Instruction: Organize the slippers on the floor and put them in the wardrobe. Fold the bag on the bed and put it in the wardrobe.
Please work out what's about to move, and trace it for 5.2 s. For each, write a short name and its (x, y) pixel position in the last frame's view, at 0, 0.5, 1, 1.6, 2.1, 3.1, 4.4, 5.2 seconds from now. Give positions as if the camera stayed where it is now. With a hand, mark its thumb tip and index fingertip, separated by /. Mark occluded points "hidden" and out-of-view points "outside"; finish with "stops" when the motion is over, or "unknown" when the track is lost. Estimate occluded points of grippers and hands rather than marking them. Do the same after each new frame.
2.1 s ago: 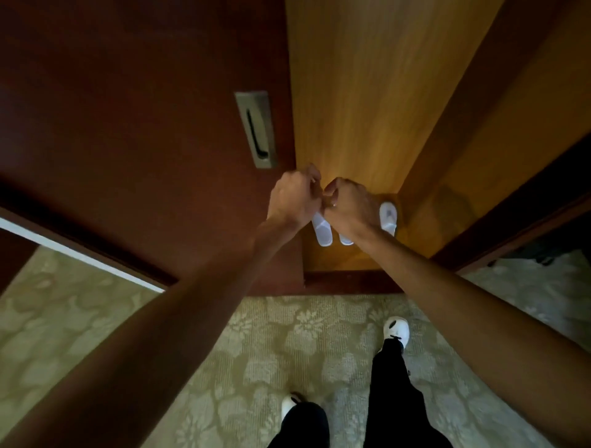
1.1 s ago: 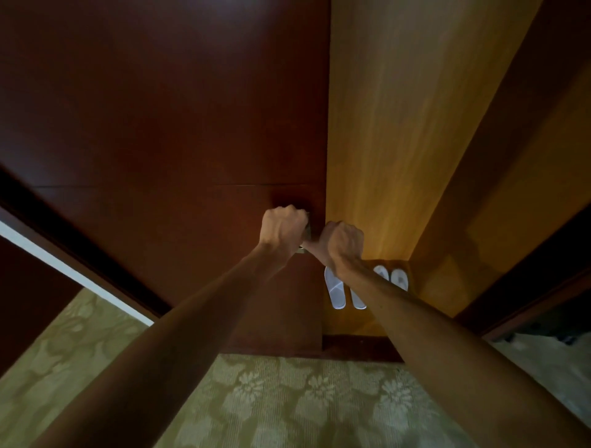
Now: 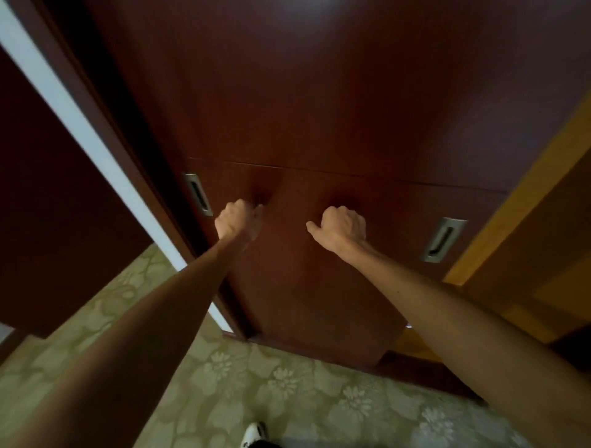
dark red sliding wardrobe door with right-edge handle: (337, 185) (301, 175) (322, 173) (362, 177) (412, 185) (500, 197) (557, 211) (508, 234)
dark red sliding wardrobe door with left-edge handle: (189, 162) (189, 162) (202, 159) (241, 159) (273, 159) (347, 169) (386, 175) (392, 176)
left hand: (261, 205)/(250, 216) (191, 196)/(185, 196) (200, 187)/(192, 193) (231, 189)/(223, 195) (263, 194)/(252, 200) (340, 203)/(321, 210) (381, 209)/(357, 216) (389, 338)/(379, 342)
right hand: (308, 220)/(325, 232) (197, 194)/(213, 213) (212, 190)/(226, 212) (247, 196)/(254, 221) (278, 200)/(285, 228) (350, 211)/(363, 241) (404, 221)/(413, 255) (397, 362)/(400, 371)

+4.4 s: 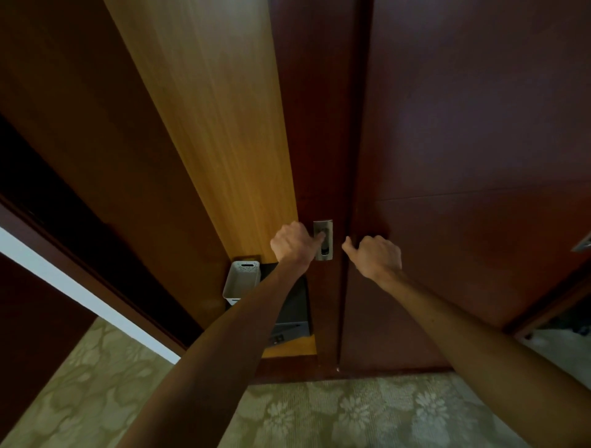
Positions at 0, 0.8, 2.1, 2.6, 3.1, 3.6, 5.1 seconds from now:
dark red sliding wardrobe door with right-edge handle: (466, 199) (436, 225) hidden hidden hidden hidden hidden
left hand: (324, 230)/(305, 242) (363, 349)/(355, 356) outside unknown
right hand: (347, 237)/(363, 266) (375, 371)/(380, 379) unknown

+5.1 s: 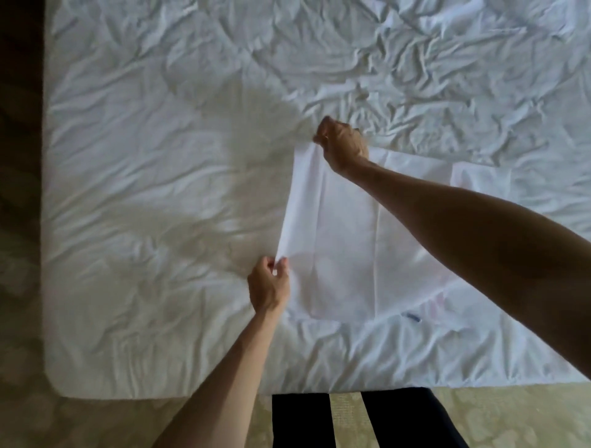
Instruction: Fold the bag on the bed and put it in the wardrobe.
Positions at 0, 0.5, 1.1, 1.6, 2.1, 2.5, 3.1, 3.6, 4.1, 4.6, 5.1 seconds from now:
white mesh laundry bag with pink zipper: (388, 240) (299, 204) (296, 200) (299, 199) (308, 202) (304, 195) (250, 192) (252, 195) (242, 216) (251, 236) (253, 237)
left hand: (282, 259)/(279, 269) (188, 216)/(188, 226) (301, 247)/(292, 216) (317, 221)/(312, 190) (397, 142)/(403, 110) (333, 98)/(347, 96) (185, 123)/(192, 104) (214, 130)/(191, 140) (184, 174)/(196, 162) (186, 262)/(199, 235) (208, 206)/(188, 222)
right hand: (319, 134)/(323, 136) (218, 96)/(223, 88) (393, 187)/(411, 194) (415, 187)/(418, 195) (415, 243)/(411, 252) (344, 221)/(352, 240) (209, 201)/(221, 211) (287, 140)/(300, 150) (287, 177)/(292, 179) (294, 277)/(277, 264) (176, 266)/(195, 249)

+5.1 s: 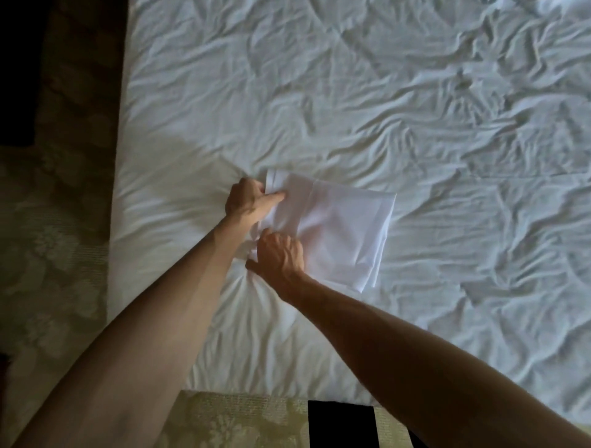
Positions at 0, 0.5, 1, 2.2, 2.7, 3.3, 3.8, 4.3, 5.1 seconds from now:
white mesh laundry bag with pink zipper: (325, 231) (379, 232) (388, 241) (397, 276) hidden hidden hidden hidden outside
left hand: (286, 193)/(265, 209) (374, 198)/(361, 192) (376, 234)/(369, 226) (352, 286)/(348, 290) outside unknown
right hand: (248, 255)/(267, 239) (345, 257)/(337, 279) (407, 232)/(415, 227) (384, 218)/(400, 212) outside unknown

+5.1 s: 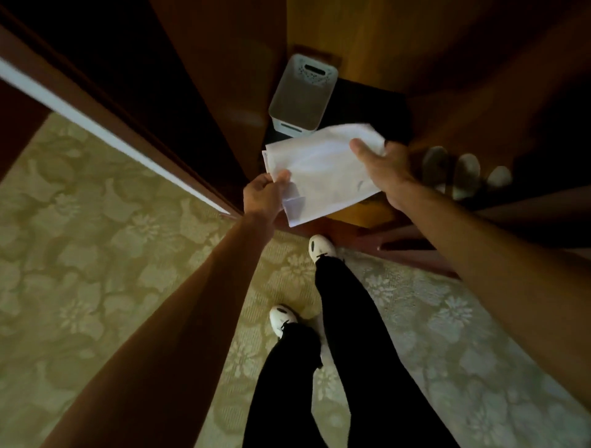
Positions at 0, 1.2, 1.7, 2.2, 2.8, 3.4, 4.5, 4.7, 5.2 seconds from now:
dark red sliding wardrobe door with left-edge handle: (517, 205) (517, 205) (517, 205) (517, 205) (517, 205) outside outside hidden hidden
white mesh laundry bag with pink zipper: (323, 173) (301, 105) (302, 101) stops
right hand: (352, 144)/(358, 149) (303, 78)/(306, 69) unknown

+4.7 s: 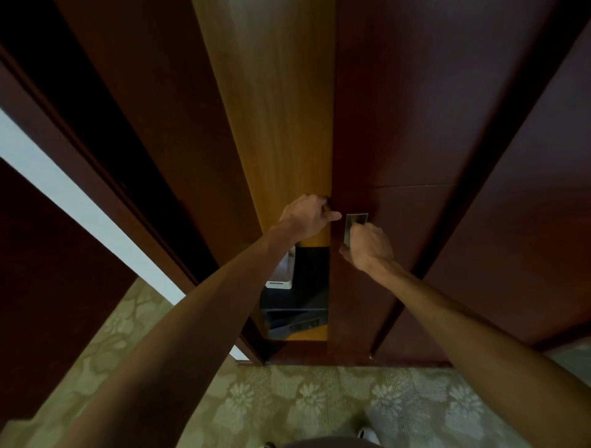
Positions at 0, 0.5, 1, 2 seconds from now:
dark red sliding wardrobe door with left-edge handle: (397, 185) (366, 188) (344, 184) (323, 188)
left hand: (339, 212)/(327, 216) (265, 216)/(258, 222) (220, 211)/(207, 225) (202, 199)/(197, 209)
right hand: (344, 246)/(353, 242) (275, 250)/(285, 241) (227, 251)/(244, 241) (202, 250)/(211, 247)

